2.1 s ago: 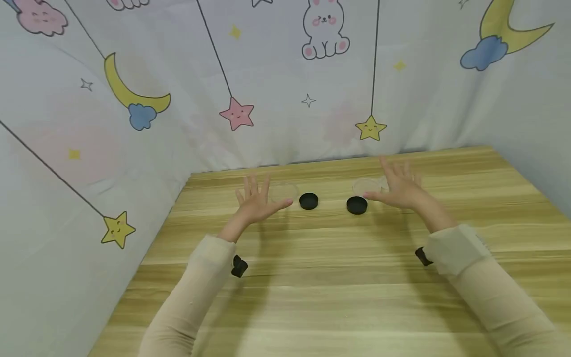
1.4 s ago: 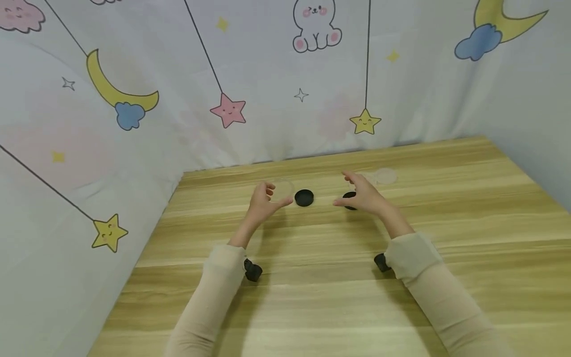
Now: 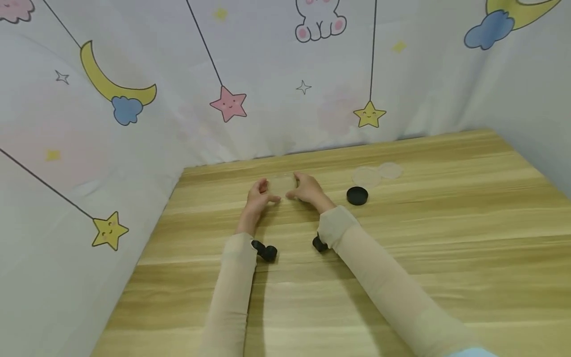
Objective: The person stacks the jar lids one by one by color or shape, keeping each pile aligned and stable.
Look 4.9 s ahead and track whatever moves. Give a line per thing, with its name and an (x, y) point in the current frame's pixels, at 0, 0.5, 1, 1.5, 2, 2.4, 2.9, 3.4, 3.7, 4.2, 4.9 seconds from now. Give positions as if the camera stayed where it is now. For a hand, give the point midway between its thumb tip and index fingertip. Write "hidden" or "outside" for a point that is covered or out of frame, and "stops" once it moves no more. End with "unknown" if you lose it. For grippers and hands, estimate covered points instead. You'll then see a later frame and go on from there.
large clear lid: (282, 187) (282, 181) (302, 164) (326, 175) (327, 200) (324, 209) (323, 217) stops
left hand: (268, 187) (268, 181) (287, 169) (306, 182) (308, 199) (308, 206) (308, 214) (308, 217) (308, 217) (309, 200) (336, 168)
right hand: (285, 183) (285, 174) (310, 161) (333, 171) (332, 194) (328, 203) (326, 213) (326, 215) (327, 214) (335, 194) (383, 166)

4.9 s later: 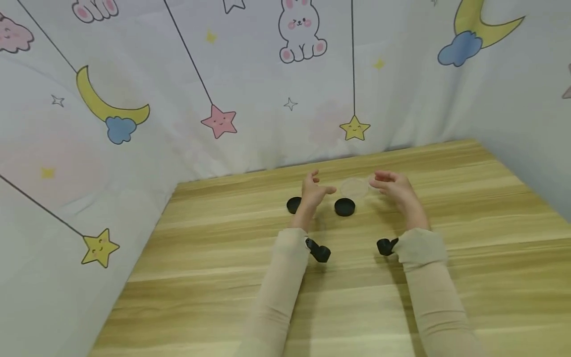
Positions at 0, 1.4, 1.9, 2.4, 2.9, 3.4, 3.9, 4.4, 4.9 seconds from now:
medium translucent lid: (354, 188) (355, 187) (351, 179) (339, 158) (330, 155) (318, 161) (302, 193) (305, 213) (307, 223)
left hand: (323, 179) (340, 187) (337, 176) (325, 162) (315, 161) (302, 165) (288, 195) (295, 212) (299, 223)
right hand: (367, 176) (360, 188) (356, 177) (347, 157) (340, 155) (326, 160) (311, 189) (310, 209) (311, 220)

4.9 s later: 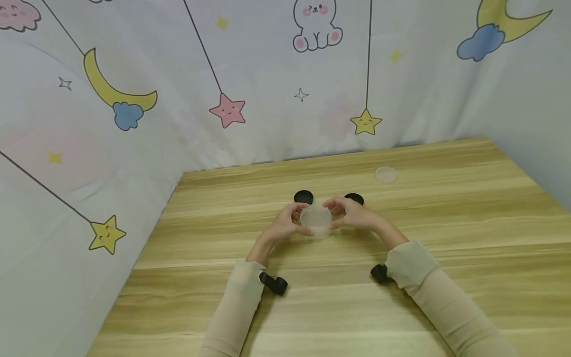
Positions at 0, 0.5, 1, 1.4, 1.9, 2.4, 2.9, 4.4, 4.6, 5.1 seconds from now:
left hand: (307, 218) (307, 221) (307, 221) (307, 222) (308, 214) (344, 186) (394, 187) (380, 184) stops
right hand: (320, 214) (319, 218) (319, 218) (320, 218) (321, 205) (348, 172) (391, 160) (388, 174) (390, 174) (394, 177)

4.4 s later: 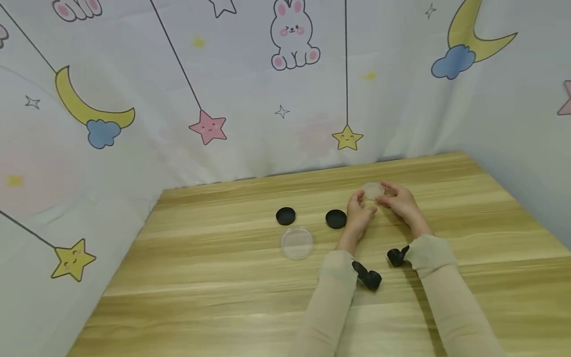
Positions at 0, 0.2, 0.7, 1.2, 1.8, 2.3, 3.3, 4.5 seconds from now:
small translucent lid: (373, 190) (373, 192) (376, 195) (381, 193) (376, 169) (362, 157) (300, 203) (295, 230)
left hand: (363, 197) (364, 198) (364, 198) (370, 196) (365, 174) (349, 164) (289, 209) (283, 233)
right hand: (370, 188) (372, 187) (376, 190) (378, 191) (376, 168) (364, 156) (300, 199) (294, 226)

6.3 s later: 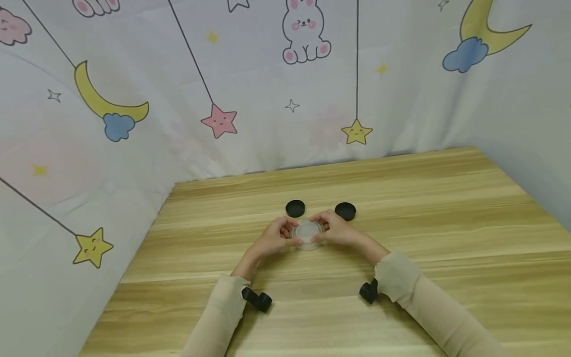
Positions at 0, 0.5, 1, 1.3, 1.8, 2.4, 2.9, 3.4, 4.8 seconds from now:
larger black lid: (345, 211) (345, 211) (345, 211) (345, 211) (345, 211) (345, 211) (345, 211) (347, 212) (357, 228)
left hand: (296, 233) (295, 232) (293, 227) (291, 223) (299, 215) (329, 205) (337, 206) (338, 213) (348, 228)
right hand: (305, 228) (305, 227) (305, 223) (307, 217) (326, 196) (343, 198) (345, 205) (345, 209) (355, 224)

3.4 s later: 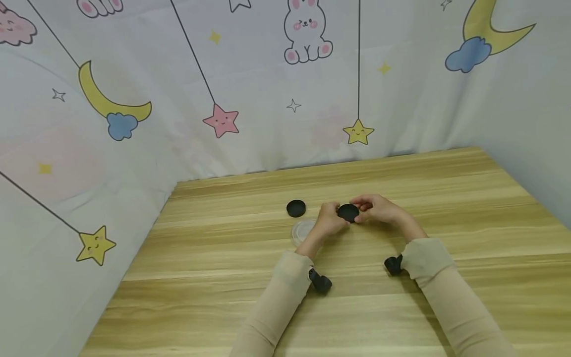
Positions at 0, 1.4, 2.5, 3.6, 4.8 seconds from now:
larger black lid: (348, 212) (358, 228) stops
left hand: (339, 213) (349, 229) (348, 226) (285, 190) (286, 207)
right hand: (346, 209) (356, 224) (356, 222) (299, 200) (305, 201)

